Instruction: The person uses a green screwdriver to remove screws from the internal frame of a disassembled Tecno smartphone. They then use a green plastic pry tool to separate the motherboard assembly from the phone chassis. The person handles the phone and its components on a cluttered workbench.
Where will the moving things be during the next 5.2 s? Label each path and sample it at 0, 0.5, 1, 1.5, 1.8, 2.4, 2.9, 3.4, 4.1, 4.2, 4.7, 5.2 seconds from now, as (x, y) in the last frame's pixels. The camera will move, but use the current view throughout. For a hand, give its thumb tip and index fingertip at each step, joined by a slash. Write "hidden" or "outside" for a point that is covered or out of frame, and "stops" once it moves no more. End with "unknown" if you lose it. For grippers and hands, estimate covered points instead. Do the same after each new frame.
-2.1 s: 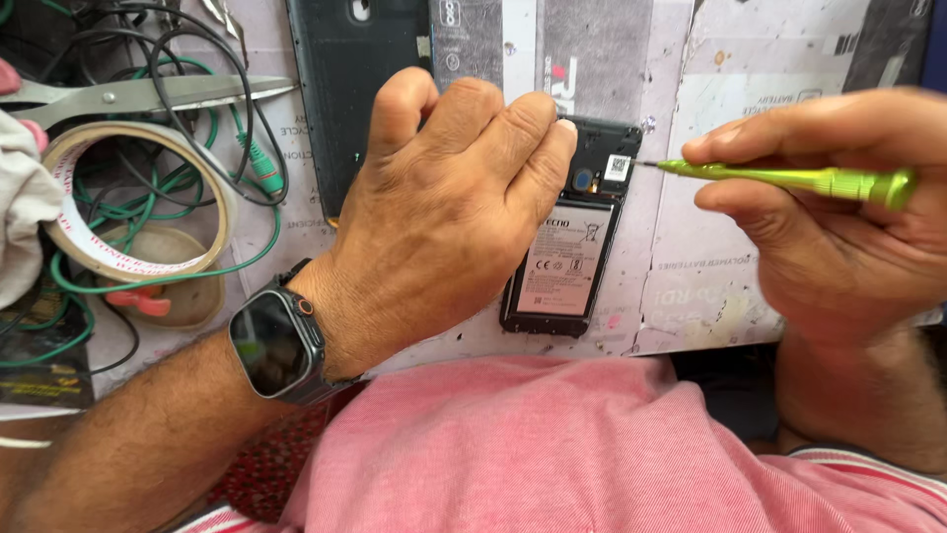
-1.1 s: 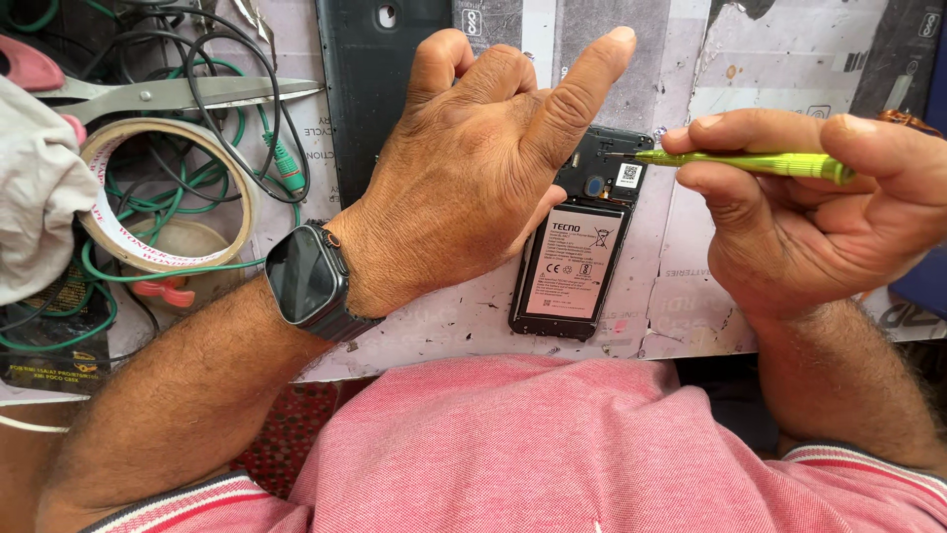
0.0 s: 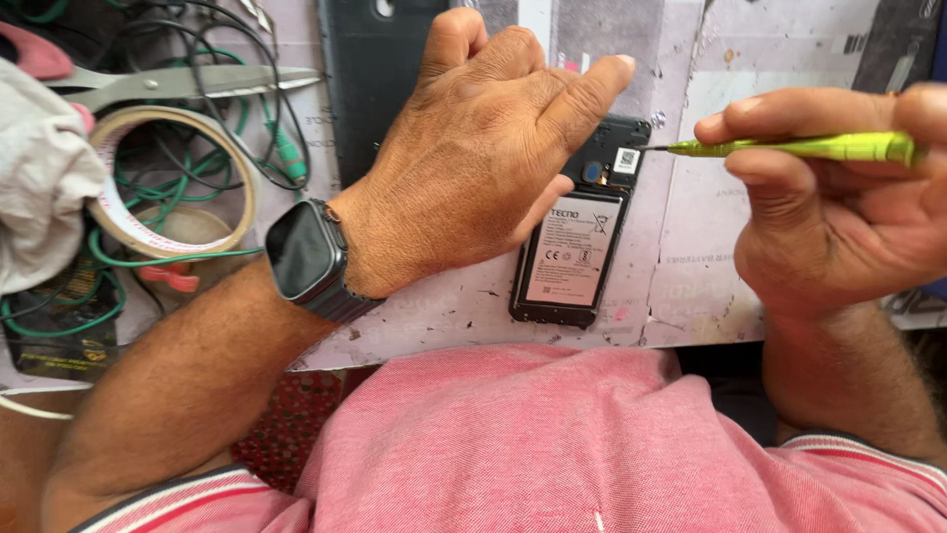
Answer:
green precision screwdriver: (784, 148) (661, 175) (622, 219) (697, 217) (781, 255) (685, 154) (685, 154) (685, 154) (685, 154) (685, 154) (748, 134) hidden
green utility knife: hidden hidden hidden hidden hidden outside outside outside (712, 233) (780, 202) (822, 162) (800, 209)
left hand: (559, 176)/(618, 51) (565, 148)/(625, 59) (568, 147)/(620, 55) (546, 128)/(603, 62) (572, 176)/(590, 126) (591, 137)/(632, 67) (597, 141)/(624, 84) (588, 140)/(615, 85) (562, 165)/(574, 124) (561, 160)/(572, 119) (561, 169)/(567, 137) (561, 172)/(562, 139)
right hand: (714, 159)/(805, 94) (610, 188)/(630, 124) (582, 183)/(597, 133) (633, 191)/(669, 156) (703, 250)/(737, 225) (883, 174)/(936, 137) (905, 177)/(929, 171) outside (713, 257)/(681, 196) (751, 235)/(744, 171) (774, 208)/(792, 157) (785, 226)/(785, 209)

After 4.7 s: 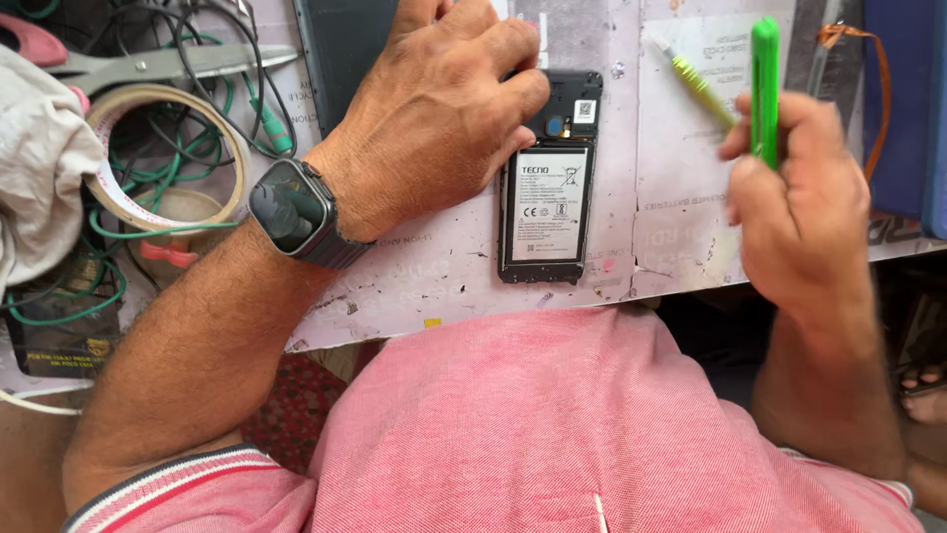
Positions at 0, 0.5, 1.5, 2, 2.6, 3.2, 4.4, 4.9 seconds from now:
green precision screwdriver: (700, 86) hidden hidden (669, 165) stops
green utility knife: (765, 96) (751, 146) (679, 190) (623, 201) (653, 178) (625, 214) (609, 206) (601, 207)
left hand: (521, 137)/(521, 103) (520, 139)/(516, 105) (518, 144)/(512, 115) (519, 138)/(515, 107) (520, 130)/(520, 105) (521, 121)/(525, 121) stops
right hand: (733, 156)/(745, 104) (745, 172)/(745, 156) (694, 244)/(692, 189) (641, 243)/(648, 209) (671, 242)/(680, 184) (622, 233)/(632, 216) (608, 224)/(618, 208) (605, 225)/(606, 207)

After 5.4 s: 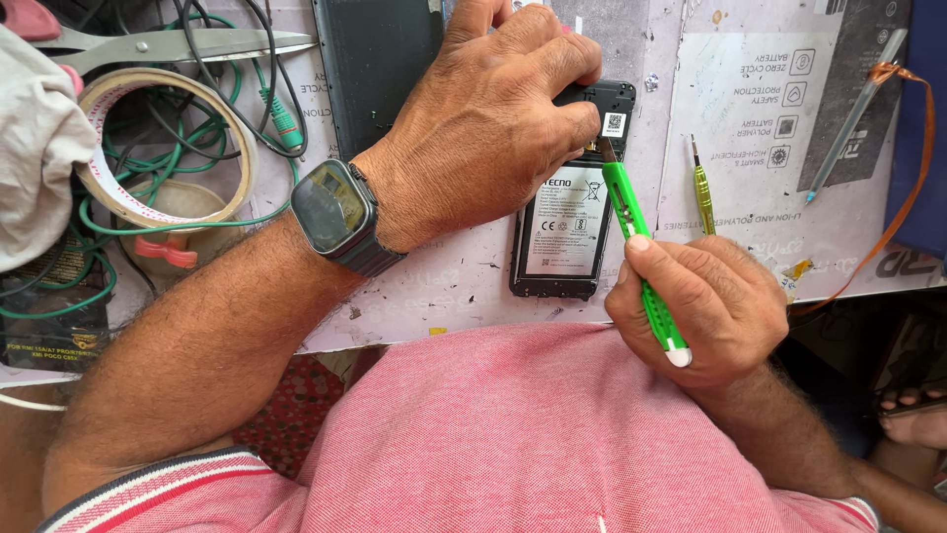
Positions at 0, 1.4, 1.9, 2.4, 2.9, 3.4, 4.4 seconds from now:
green utility knife: (642, 258) (694, 246) (691, 254) (694, 253) (720, 276) (763, 289) (792, 149)
small blue fingerprint sensor: hidden hidden (590, 133) (596, 135) hidden hidden (359, 109)
left hand: (566, 131)/(564, 137) (570, 135)/(573, 129) (573, 133)/(571, 124) (579, 153)/(574, 128) (457, 96)/(454, 91) (322, 80)/(338, 87) (550, 159)/(558, 135)
right hand: (631, 256)/(640, 239) (680, 245)/(698, 223) (665, 247)/(685, 225) (664, 247)/(688, 225) (706, 264)/(735, 247) (739, 289)/(768, 271) (702, 242)/(718, 186)

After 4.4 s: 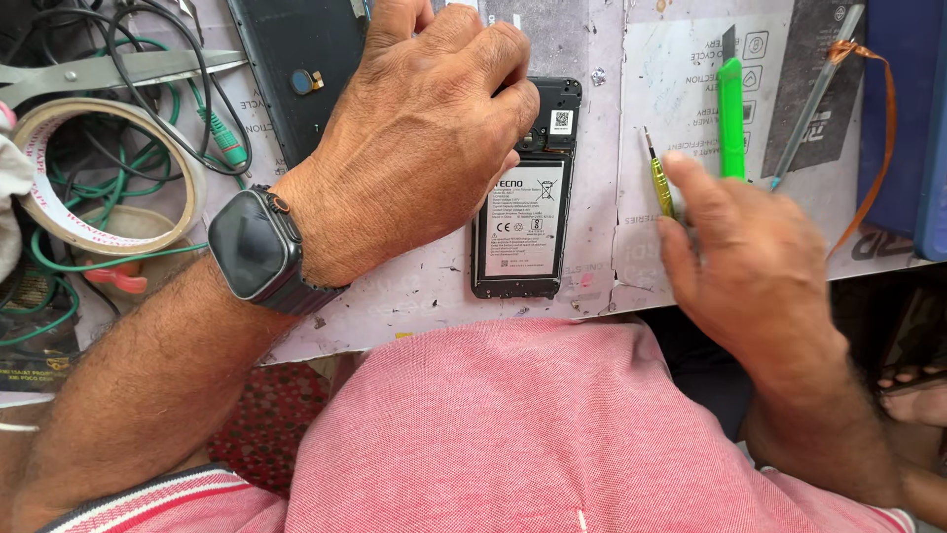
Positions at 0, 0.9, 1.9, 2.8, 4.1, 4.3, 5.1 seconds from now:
green precision screwdriver: (660, 184) (705, 176) (652, 162) (565, 200) (564, 167) (566, 170) (566, 178)
left hand: (504, 139)/(509, 113) (516, 117)/(562, 27) (509, 114)/(554, 11) (504, 109)/(548, 16) (528, 152)/(562, 15) (530, 160)/(562, 20) (518, 126)/(558, 29)
right hand: (668, 219)/(677, 161) (643, 185)/(803, 132) (605, 184)/(743, 124) (573, 214)/(597, 206) (569, 188)/(593, 161) (577, 182)/(597, 159) (580, 195)/(605, 163)

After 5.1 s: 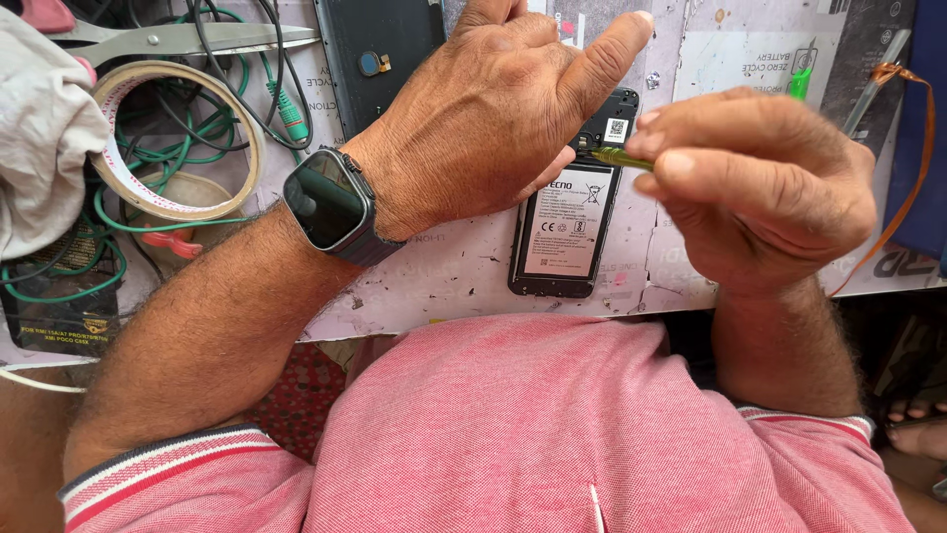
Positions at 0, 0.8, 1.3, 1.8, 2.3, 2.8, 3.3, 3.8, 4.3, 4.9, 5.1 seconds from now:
green precision screwdriver: (627, 158) (637, 155) (632, 158) (627, 160) (634, 153) (671, 142) (714, 130) (727, 256) (832, 140) (763, 107) (758, 121)
left hand: (563, 112)/(619, 15) (563, 117)/(622, 17) (564, 120)/(620, 15) (567, 118)/(621, 16) (563, 117)/(623, 12) (559, 121)/(622, 7) (590, 140)/(572, 129) (448, 197)/(465, 195) (373, 93)/(376, 88) (550, 98)/(566, 53) (550, 115)/(551, 76)
right hand: (633, 179)/(668, 144) (641, 177)/(677, 141) (622, 190)/(663, 151) (625, 187)/(670, 148) (630, 176)/(670, 141) (665, 159)/(744, 96) (703, 150)/(815, 106) (738, 254)/(838, 221) (818, 143)/outside (736, 115)/(878, 68) (739, 131)/(888, 87)

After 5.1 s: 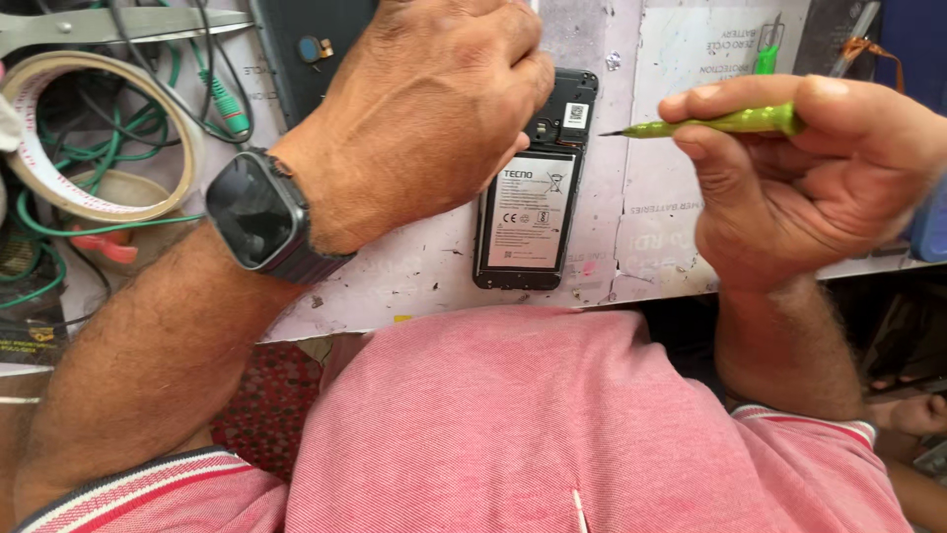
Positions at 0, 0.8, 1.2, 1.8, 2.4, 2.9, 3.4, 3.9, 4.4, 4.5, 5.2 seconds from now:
green precision screwdriver: (710, 124) (689, 135) (616, 156) (633, 150) (632, 150) (634, 151) (634, 146) (644, 151) (643, 143) (642, 150) (663, 140)
left hand: (518, 126)/(517, 89) (514, 107)/outside (513, 121)/outside (515, 152)/outside (522, 143)/outside (514, 136)/(576, 0) (507, 126)/outside (506, 123)/outside (512, 127)/(588, 1) (513, 130)/(584, 2) (552, 164)/(540, 142)
right hand: (695, 135)/(822, 89) (669, 144)/(771, 86) (635, 175)/(662, 150) (636, 177)/(664, 148) (636, 166)/(666, 141) (636, 168)/(669, 139) (632, 165)/(663, 138) (633, 173)/(676, 128) (630, 163)/(674, 129) (631, 160)/(681, 121) (666, 157)/(757, 97)

